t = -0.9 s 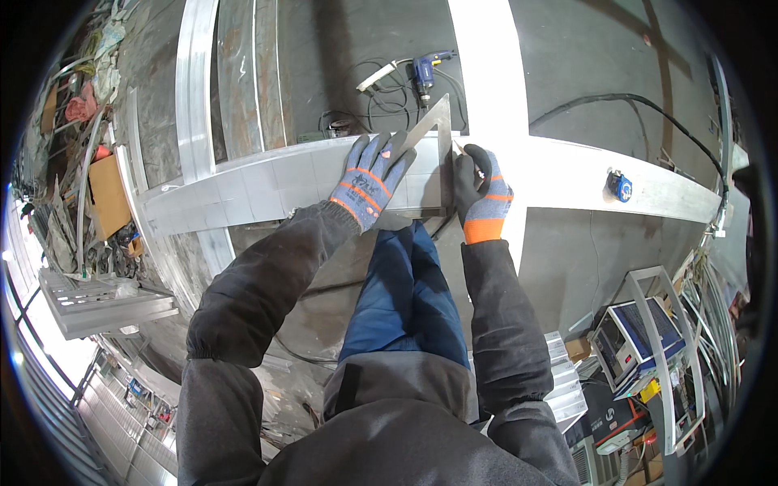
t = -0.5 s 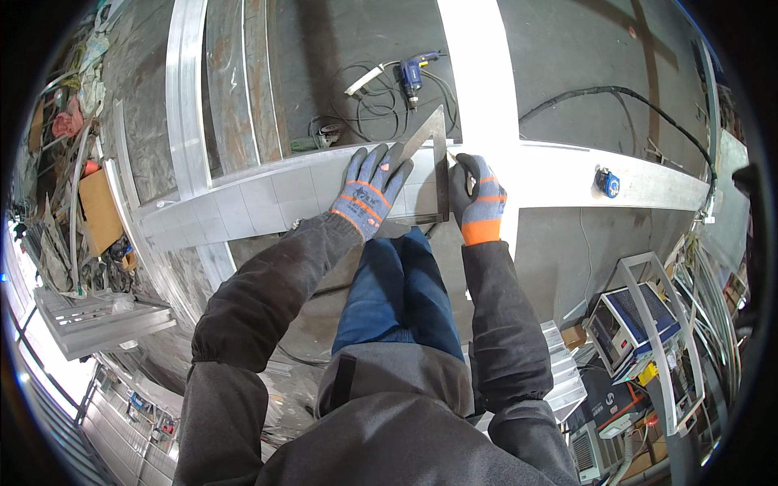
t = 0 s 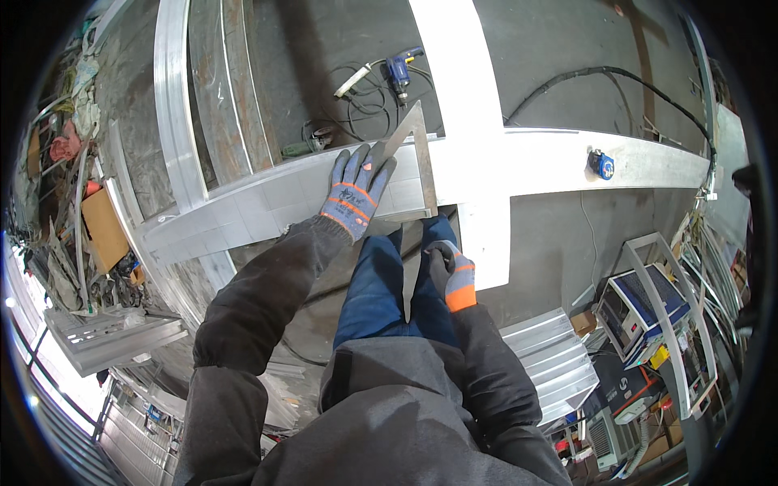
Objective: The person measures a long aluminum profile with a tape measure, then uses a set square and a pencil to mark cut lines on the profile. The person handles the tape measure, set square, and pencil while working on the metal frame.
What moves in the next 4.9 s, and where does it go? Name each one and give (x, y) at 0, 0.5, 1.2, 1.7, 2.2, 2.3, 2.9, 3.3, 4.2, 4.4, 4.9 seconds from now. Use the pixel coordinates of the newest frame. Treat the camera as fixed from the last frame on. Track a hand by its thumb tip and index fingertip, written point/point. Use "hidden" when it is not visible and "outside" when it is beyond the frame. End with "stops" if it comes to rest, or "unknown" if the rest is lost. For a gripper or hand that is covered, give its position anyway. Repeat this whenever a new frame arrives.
metal triangular set square: (405, 174) (431, 170) (433, 165) (436, 166) (441, 168) (442, 169) (444, 168) (442, 167) (474, 160) stops
pencil: hidden hidden hidden hidden (514, 201) (501, 175) (488, 156) (490, 237) hidden hidden (532, 165)
left hand: (373, 190)/(390, 159) (401, 190)/(422, 153) (415, 206)/(409, 152) (414, 198)/(416, 151) (415, 192)/(429, 151) (412, 191)/(428, 150) (409, 183)/(430, 151) (407, 183)/(429, 149) (464, 203)/(468, 146) (455, 199)/(457, 145) (458, 200)/(459, 143)
right hand: (434, 243)/(431, 240) (461, 204)/(448, 211) (466, 202)/(455, 216) (466, 203)/(456, 215) (515, 194)/(507, 191) (503, 175)/(500, 167) (482, 152)/(483, 144) (479, 225)/(476, 221) (499, 200)/(489, 211) (498, 199)/(487, 210) (532, 164)/(529, 155)

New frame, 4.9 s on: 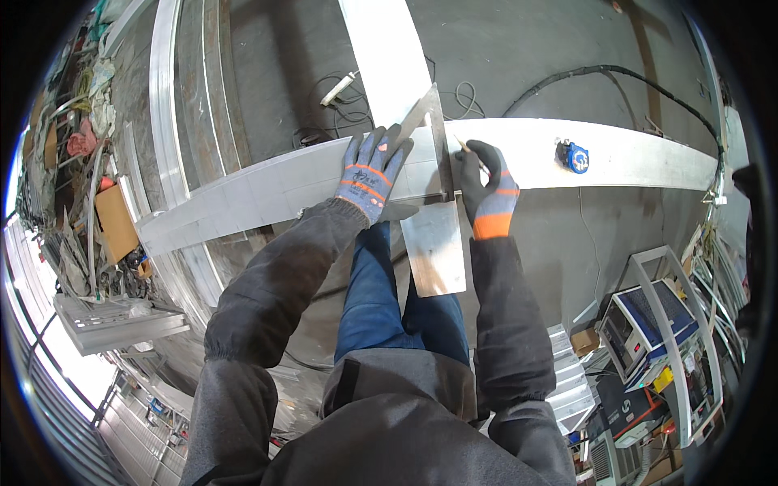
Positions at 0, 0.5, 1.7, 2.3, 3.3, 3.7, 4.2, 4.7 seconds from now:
metal triangular set square: (423, 157) hidden (454, 149) (456, 150) (461, 149) (462, 149) (459, 147) (443, 246)
pencil: (474, 158) (465, 144) hidden hidden (506, 142) (518, 153) hidden hidden
right hand: (472, 156)/(472, 147) (458, 137)/(460, 128) (480, 191)/(469, 203) (482, 191)/(471, 202) (498, 135)/(497, 130) (499, 140)/(498, 135) (482, 261)/(484, 251) (521, 290)/(525, 279)

